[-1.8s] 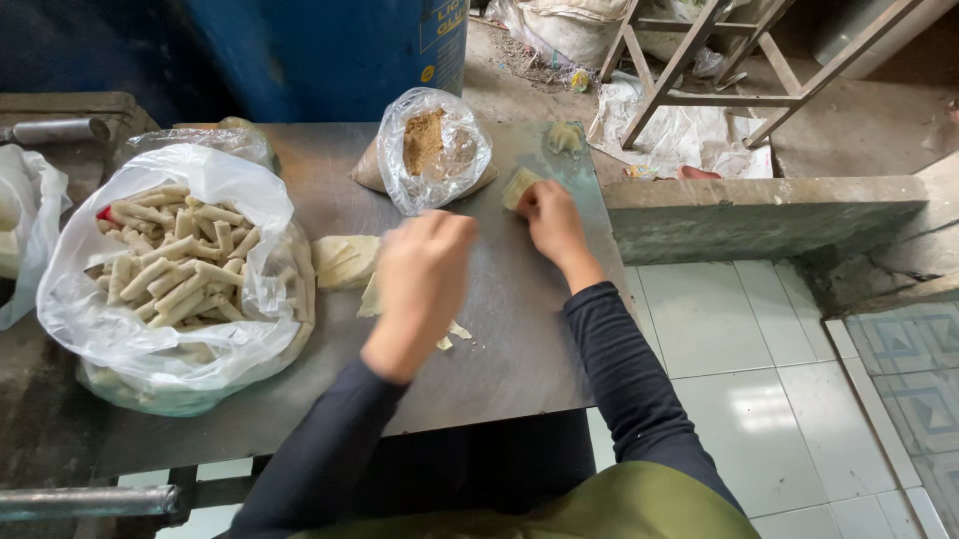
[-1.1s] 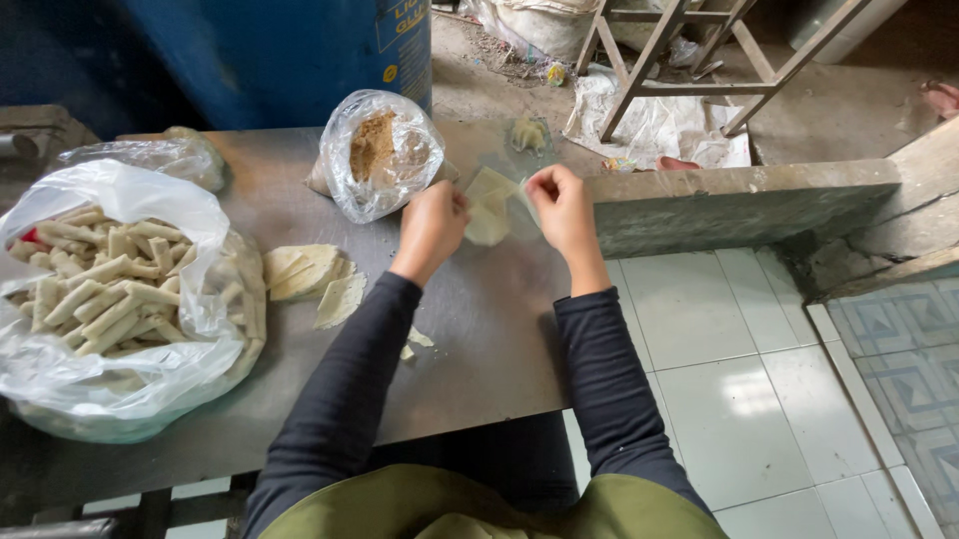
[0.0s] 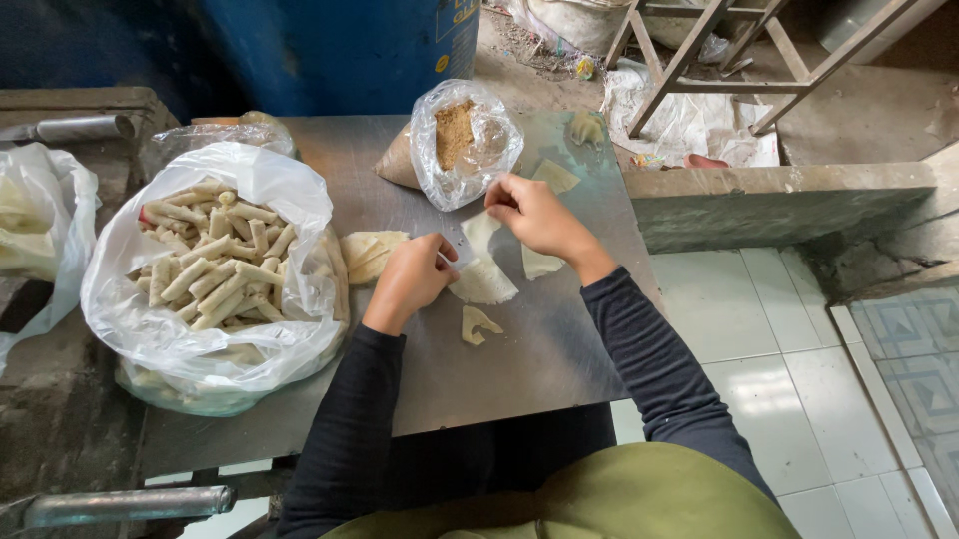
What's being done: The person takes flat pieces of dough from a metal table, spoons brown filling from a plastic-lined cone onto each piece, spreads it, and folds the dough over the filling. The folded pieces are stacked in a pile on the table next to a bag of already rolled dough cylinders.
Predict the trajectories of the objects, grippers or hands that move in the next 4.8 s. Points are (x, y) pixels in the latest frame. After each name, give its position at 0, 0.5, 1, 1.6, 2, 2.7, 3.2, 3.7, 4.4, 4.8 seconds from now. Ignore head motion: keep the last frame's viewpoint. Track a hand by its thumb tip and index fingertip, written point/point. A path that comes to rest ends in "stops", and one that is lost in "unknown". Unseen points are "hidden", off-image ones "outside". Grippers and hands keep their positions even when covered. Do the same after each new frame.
small torn dough scrap: (478, 323) (478, 323) (478, 323) (492, 312) (502, 271) (481, 274) (475, 277) (490, 268) hidden hidden
left hand: (453, 275)/(448, 258) (452, 279)/(448, 261) (454, 270)/(445, 254) (484, 333)/(481, 314) (488, 283)/(479, 276) (424, 246)/(430, 245) (431, 257)/(437, 245) (487, 269)/(476, 251) (452, 275)/(435, 271) (460, 278)/(439, 271)
right hand: (495, 212)/(495, 205) (512, 196)/(522, 187) (478, 315)/(487, 299) (505, 322)/(501, 304) (500, 283)/(497, 275) (493, 275)/(488, 269) (488, 293)/(484, 288) (496, 264)/(499, 260) (498, 152)/(496, 136) (447, 181)/(452, 144)

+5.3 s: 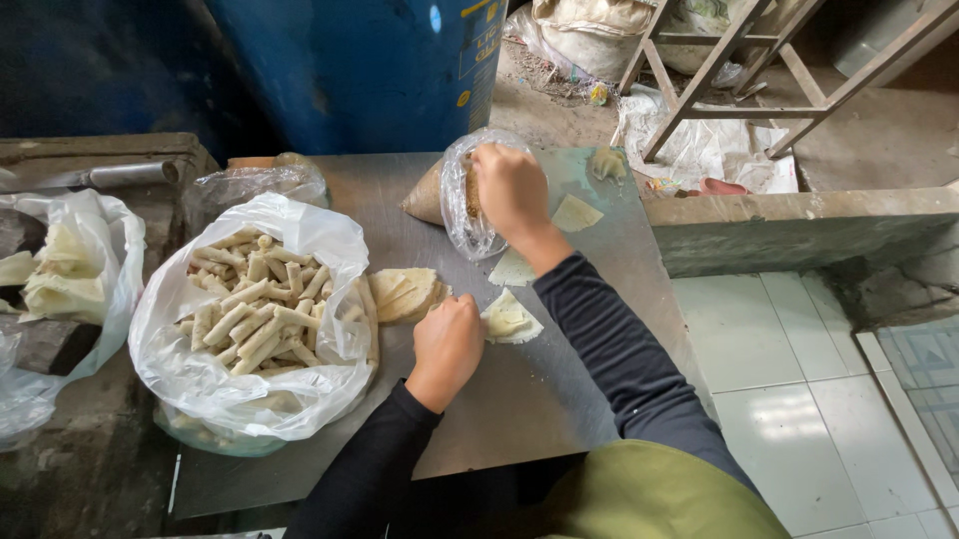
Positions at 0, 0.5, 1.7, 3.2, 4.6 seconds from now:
small clear plastic spoon: hidden hidden (539, 273) (538, 187) hidden
left hand: (476, 322)/(465, 319) (483, 318)/(472, 318) (480, 327)/(471, 316) (488, 327)/(484, 312) (497, 325)/(485, 307)
right hand: (470, 161)/(474, 160) (460, 158)/(462, 151) (588, 256)/(577, 260) (594, 201)/(581, 190) (524, 334)/(530, 321)

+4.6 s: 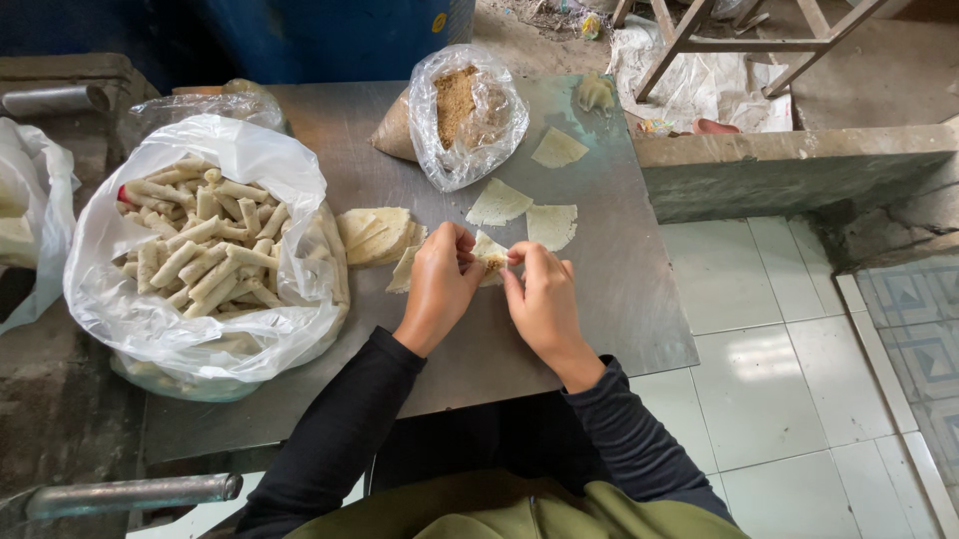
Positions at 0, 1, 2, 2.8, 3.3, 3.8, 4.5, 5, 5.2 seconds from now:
flat pale dough wrapper: (489, 256) (484, 257) (484, 251) (488, 243) (485, 241) (484, 244) (354, 201) (242, 295) (242, 295)
flat pale dough wrapper: (498, 202) (498, 202) (498, 202) (498, 202) (498, 202) (498, 202) (476, 205) (477, 252) (477, 252)
left hand: (479, 264)/(465, 245) (477, 292)/(479, 266) (483, 267)/(472, 267) (479, 246)/(477, 251) (477, 243)/(475, 245) (466, 220)/(453, 221) (349, 236)/(333, 236) (386, 271)/(366, 253) (449, 269)/(425, 268)
right hand: (506, 273)/(512, 258) (501, 276)/(492, 265) (497, 263)/(501, 257) (494, 248)/(501, 246) (498, 241)/(499, 236) (489, 228)/(500, 222) (482, 215)/(486, 214) (493, 130)/(491, 127) (455, 160)/(461, 129)

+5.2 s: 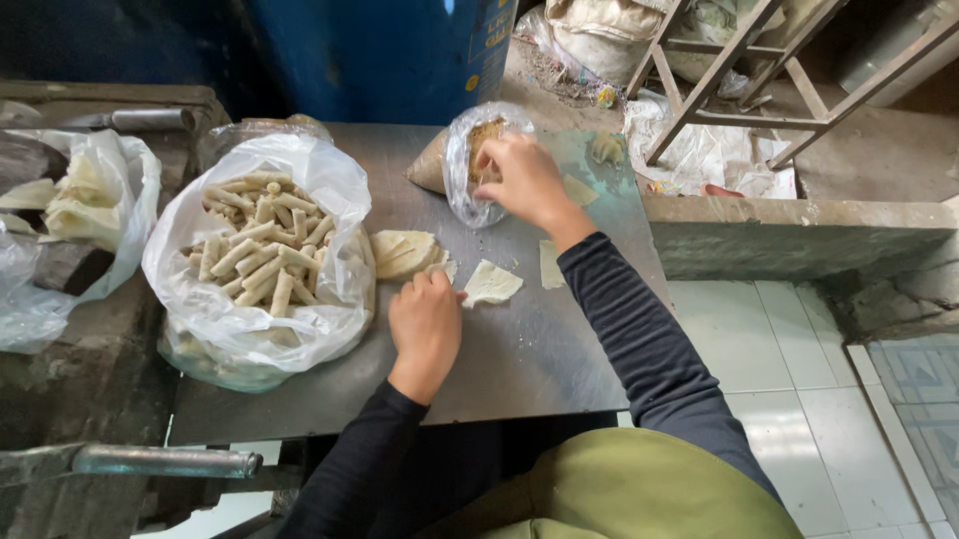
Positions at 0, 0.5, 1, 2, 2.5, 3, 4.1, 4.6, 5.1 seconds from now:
small clear plastic spoon: hidden hidden hidden (516, 274) (509, 291) (538, 223) (534, 250) (510, 288) hidden
left hand: (464, 293)/(443, 291) (476, 295)/(453, 285) (481, 278)/(469, 272) (466, 288)/(461, 278) (469, 288)/(461, 275) (478, 284)/(468, 277) (460, 287)/(468, 276) (473, 294)/(472, 275) (484, 291)/(481, 281)
right hand: (478, 197)/(486, 170) (462, 132)/(463, 132) (466, 109)/(459, 110) (556, 265)/(540, 266) (552, 315)/(533, 304) (581, 238)/(574, 238) (585, 238)/(570, 241) (559, 297)/(545, 294) (537, 147)/(540, 120)

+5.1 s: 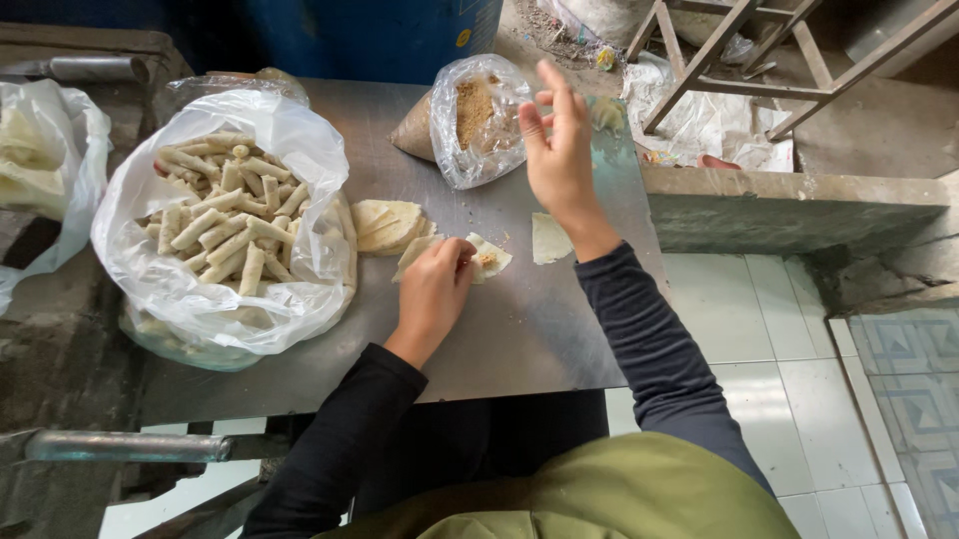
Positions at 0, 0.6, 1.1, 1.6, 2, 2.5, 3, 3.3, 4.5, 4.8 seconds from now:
flat pale dough wrapper: (487, 258) (483, 256) (479, 255) (476, 252) (477, 251) (474, 245) (473, 247) (476, 247) (475, 239) (473, 236)
left hand: (471, 263)/(468, 253) (477, 286)/(473, 269) (466, 279)/(472, 273) (470, 276)/(474, 272) (470, 257)/(471, 253) (467, 262)/(470, 260) (476, 253)/(460, 248) (474, 253)/(469, 257) (465, 241)/(467, 240) (462, 227)/(460, 223)
right hand: (531, 108)/(534, 78) (508, 264)/(516, 255) (500, 260)/(503, 243) (492, 266)/(485, 257) (492, 272)/(484, 260) (484, 253)/(483, 245) (479, 253)/(488, 244) (488, 260)/(491, 250) (487, 236)/(486, 232) (494, 216)/(498, 210)

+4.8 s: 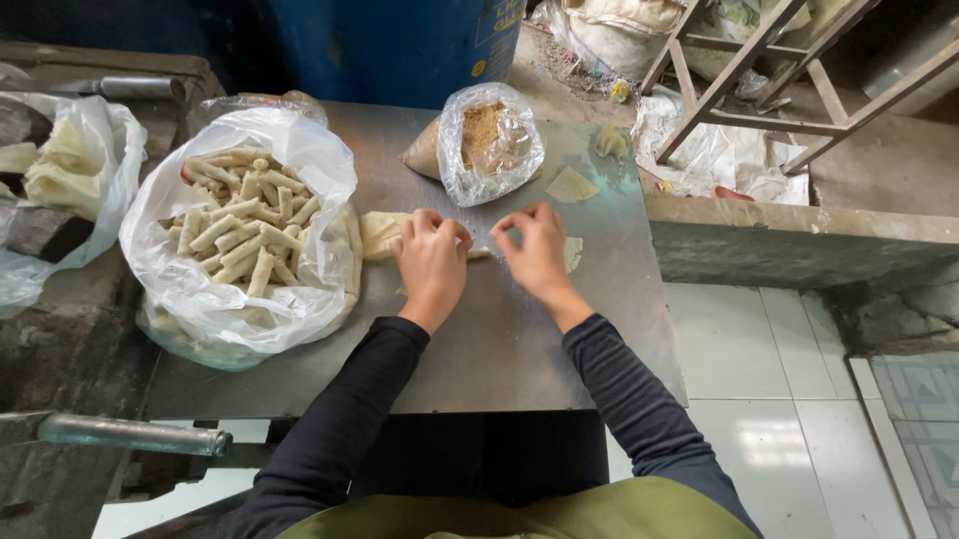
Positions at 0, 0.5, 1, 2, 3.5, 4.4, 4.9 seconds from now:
flat pale dough wrapper: (475, 253) (473, 230) (287, 224) hidden hidden hidden hidden
flat pale dough wrapper: (571, 253) (551, 257) (529, 258) (533, 260) stops
small clear plastic spoon: hidden hidden hidden hidden (551, 154) (547, 269) (579, 229)
left hand: (464, 244)/(462, 240) (476, 232)/(466, 225) (287, 213)/(244, 200) (519, 257)/(509, 244) (504, 261)/(500, 241) (506, 262)/(499, 242) (506, 250)/(506, 242)
right hand: (496, 235)/(501, 229) (563, 240)/(570, 236) (548, 257)/(557, 241) (465, 126)/(464, 124) (611, 141)/(595, 143) (596, 283)/(577, 275) (627, 239)/(613, 231)

